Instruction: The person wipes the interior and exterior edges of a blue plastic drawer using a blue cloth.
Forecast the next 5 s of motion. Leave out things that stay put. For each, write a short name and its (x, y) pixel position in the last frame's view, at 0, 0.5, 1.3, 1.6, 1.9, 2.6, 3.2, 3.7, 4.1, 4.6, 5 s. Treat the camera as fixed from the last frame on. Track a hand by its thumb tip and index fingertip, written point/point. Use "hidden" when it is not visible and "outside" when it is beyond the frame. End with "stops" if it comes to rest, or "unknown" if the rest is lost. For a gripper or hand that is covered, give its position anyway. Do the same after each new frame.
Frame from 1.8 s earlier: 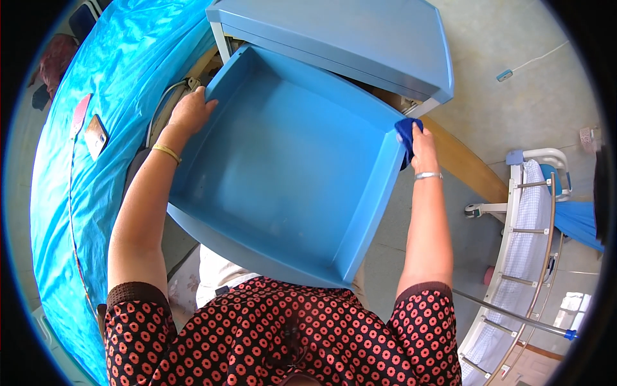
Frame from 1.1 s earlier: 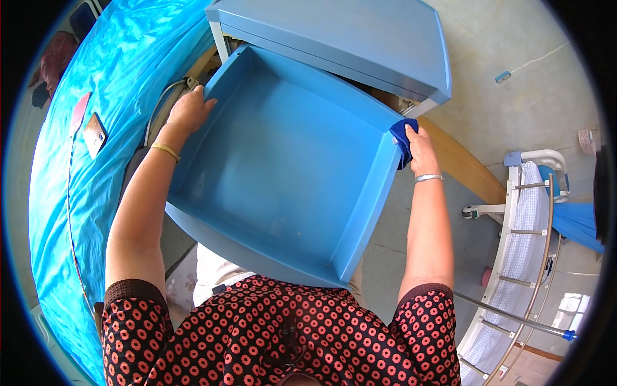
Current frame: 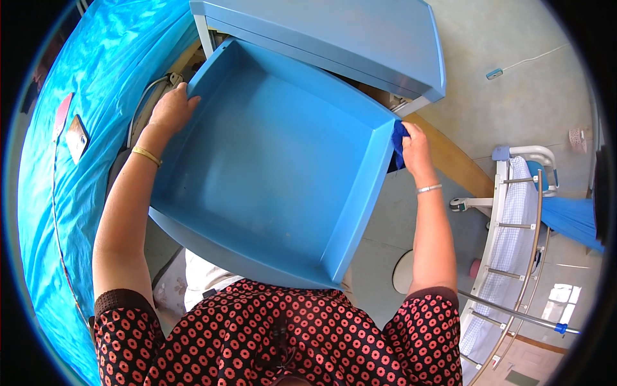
dark blue cloth: (398, 145) (401, 138) (402, 160) (401, 148) (403, 155) (397, 131) (403, 176) (388, 169) (379, 185) (368, 215) (393, 144)
right hand: (405, 136)/(402, 123) (408, 131)/(402, 118) (410, 141)/(412, 130) (407, 138)/(400, 125) (409, 137)/(398, 131) (395, 127)/(394, 117) (414, 159)/(416, 152) (387, 162)/(388, 154) (378, 178)/(380, 172) (367, 216)/(370, 208) (393, 133)/(396, 128)

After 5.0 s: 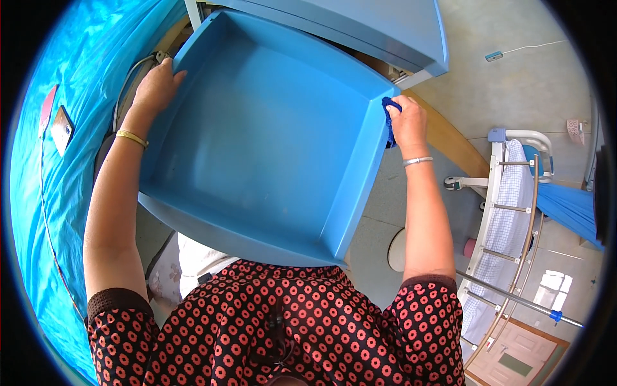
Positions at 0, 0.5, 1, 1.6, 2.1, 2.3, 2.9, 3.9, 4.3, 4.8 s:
light blue plastic drawer: (267, 135) (263, 137) (265, 138) (262, 137) (267, 135) (263, 136) (265, 136) (263, 136) (272, 141) (279, 140)
dark blue cloth: (390, 118) (374, 179) (374, 193) (372, 175) (390, 122) (367, 187) (379, 145) (374, 146) (476, 167) (306, 118)
left hand: (183, 71)/(170, 68) (178, 72)/(165, 70) (178, 71)/(165, 68) (177, 72)/(165, 68) (182, 69)/(169, 66) (178, 72)/(165, 70) (180, 72)/(166, 69) (177, 73)/(163, 72) (189, 78)/(174, 76) (197, 75)/(182, 73)
right hand: (390, 106)/(393, 101) (375, 170)/(377, 161) (367, 185)/(373, 173) (363, 171)/(370, 167) (384, 111)/(385, 117) (360, 175)/(366, 171) (371, 142)/(376, 143) (372, 145)/(376, 133) (531, 151)/(518, 136) (407, 100)/(412, 94)

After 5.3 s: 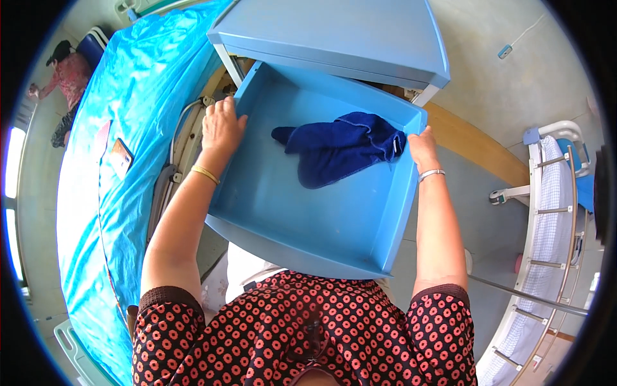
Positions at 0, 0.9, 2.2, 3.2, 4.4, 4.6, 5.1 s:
light blue plastic drawer: (318, 169) (310, 172) stops
dark blue cloth: (340, 147) (343, 137) (329, 127) (337, 126) (335, 126) (328, 123) (333, 126)
left hand: (242, 116)/(232, 98) (390, 144)/(387, 142) (378, 132)/(375, 129) (380, 136)/(385, 129) (395, 138)/(392, 132) (368, 126)/(367, 124) (385, 132)/(381, 128)

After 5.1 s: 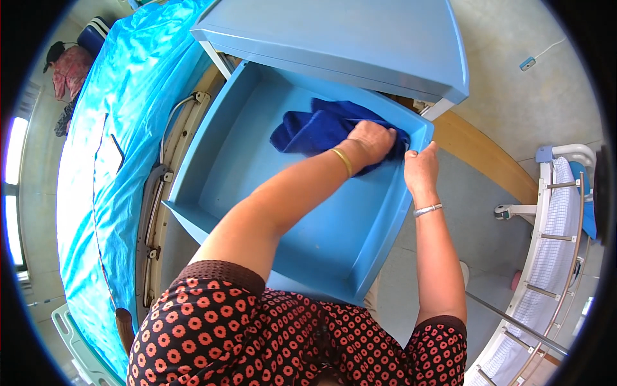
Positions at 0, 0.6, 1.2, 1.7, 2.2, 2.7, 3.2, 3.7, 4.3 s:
dark blue cloth: (331, 130) (338, 139) (339, 131) (285, 116) (334, 130) (337, 134) (325, 127) (321, 126) (299, 116)
left hand: (387, 142)/(384, 137) (382, 175)/(381, 169) (395, 143)/(395, 139) (317, 110)/(316, 112) (398, 149)/(395, 144) (388, 170)/(392, 162) (366, 131)/(364, 130) (379, 144)/(378, 136) (331, 121)/(331, 114)

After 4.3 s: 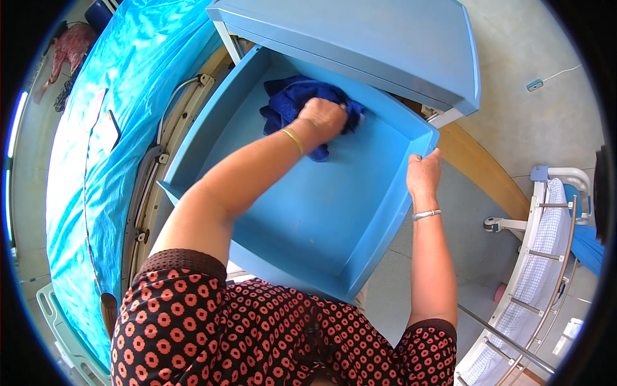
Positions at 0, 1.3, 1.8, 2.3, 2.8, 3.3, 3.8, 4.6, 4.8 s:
dark blue cloth: (305, 108) (340, 126) (317, 115) (317, 114) (308, 101) (356, 118) (354, 135) (296, 100) (297, 98)
left hand: (336, 117)/(337, 111) (406, 133)/(393, 139) (362, 100)/(355, 106) (365, 96)/(359, 103) (376, 97)/(369, 91) (408, 126)/(415, 116) (358, 94)/(361, 90) (275, 82)/(273, 75) (284, 74)/(275, 67)

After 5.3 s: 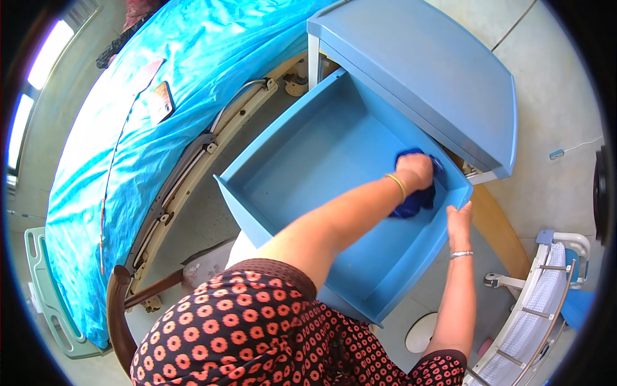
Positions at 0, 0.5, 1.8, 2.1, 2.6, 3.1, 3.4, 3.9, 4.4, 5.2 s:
light blue plastic drawer: (347, 195) (349, 194) (346, 193) (351, 191) (374, 211) (374, 223) (380, 227) (378, 222) (380, 223) (383, 219)
dark blue cloth: (415, 191) (408, 181) (412, 220) (432, 246) (432, 246) (432, 246) (431, 240) (398, 173) (401, 165) (410, 165)
left hand: (424, 174)/(421, 172) (400, 139)/(400, 147) (439, 204)/(450, 189) (304, 112)/(301, 93) (319, 152)/(311, 142) (329, 154)/(318, 146) (338, 179)/(327, 172) (338, 185)/(324, 177) (368, 148)/(362, 116) (360, 146)/(357, 119)
right hand: (452, 207)/(458, 201) (451, 206)/(458, 201) (450, 204)/(459, 199) (448, 201)/(458, 196) (473, 226)/(480, 218) (453, 212)/(472, 197) (445, 207)/(447, 201) (374, 146)/(383, 129) (374, 150)/(378, 138) (377, 136)/(378, 133)

